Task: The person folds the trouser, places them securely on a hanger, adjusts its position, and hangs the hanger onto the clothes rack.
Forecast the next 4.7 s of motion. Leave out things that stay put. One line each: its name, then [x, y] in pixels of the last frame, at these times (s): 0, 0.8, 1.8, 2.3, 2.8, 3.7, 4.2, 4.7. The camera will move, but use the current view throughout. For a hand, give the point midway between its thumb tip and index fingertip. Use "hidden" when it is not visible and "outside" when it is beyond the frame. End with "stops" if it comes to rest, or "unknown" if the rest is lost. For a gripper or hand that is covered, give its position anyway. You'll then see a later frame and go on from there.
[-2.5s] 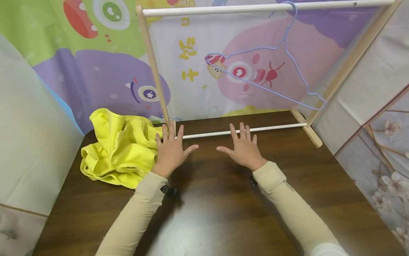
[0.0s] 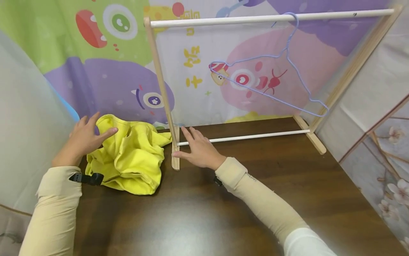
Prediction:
left hand: [111, 119] [106, 133] [119, 142] [120, 146] [115, 152] [113, 155] stops
right hand: [177, 139] [165, 143] [153, 151] [150, 151] [150, 155] [153, 157] [151, 159] [149, 159]

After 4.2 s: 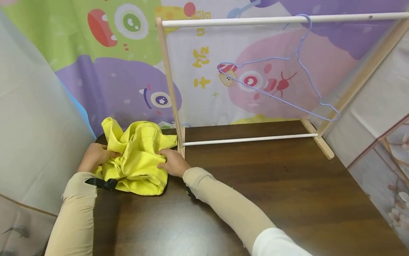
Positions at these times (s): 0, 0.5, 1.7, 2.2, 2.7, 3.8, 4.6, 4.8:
yellow trousers: [135, 156] [134, 158] [135, 161] [138, 166] [154, 169] [202, 167] [213, 173] [212, 174]
left hand: [118, 152] [118, 151] [118, 155] [122, 158] [137, 161] [189, 163] [206, 170] [204, 172]
right hand: [157, 158] [155, 158] [156, 162] [158, 166] [174, 168] [222, 166] [234, 174] [233, 175]

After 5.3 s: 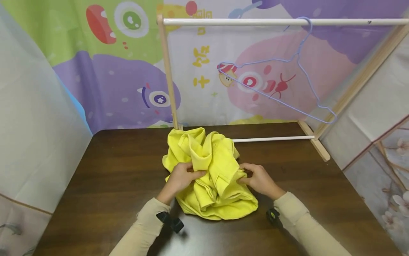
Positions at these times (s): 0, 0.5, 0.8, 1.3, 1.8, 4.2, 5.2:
yellow trousers: [210, 174] [211, 175] [211, 175] [211, 175] [211, 175] [238, 185] [239, 184]
left hand: [202, 169] [198, 164] [196, 161] [197, 156] [198, 161] [183, 160] [183, 157]
right hand: [233, 174] [238, 165] [238, 160] [231, 143] [220, 151] unknown

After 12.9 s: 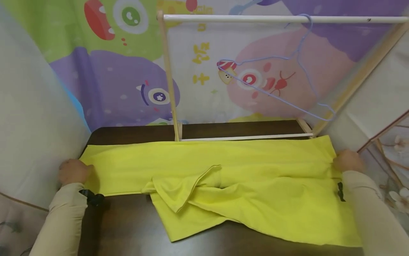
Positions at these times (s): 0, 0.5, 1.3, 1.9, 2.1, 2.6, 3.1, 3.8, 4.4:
left hand: [85, 167] [78, 165] [83, 169] [99, 171] [110, 167] [115, 161] [116, 158] [117, 158] [113, 163]
right hand: [329, 155] [338, 147] [330, 156] [328, 157] [311, 157] [303, 161] stops

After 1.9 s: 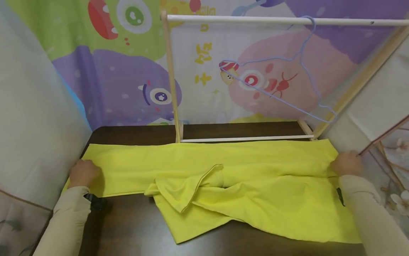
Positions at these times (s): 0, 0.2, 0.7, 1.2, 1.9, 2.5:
left hand: [100, 170] [111, 166] [116, 160] [117, 158] [118, 157] [114, 162]
right hand: [329, 159] [312, 159] [304, 163] stops

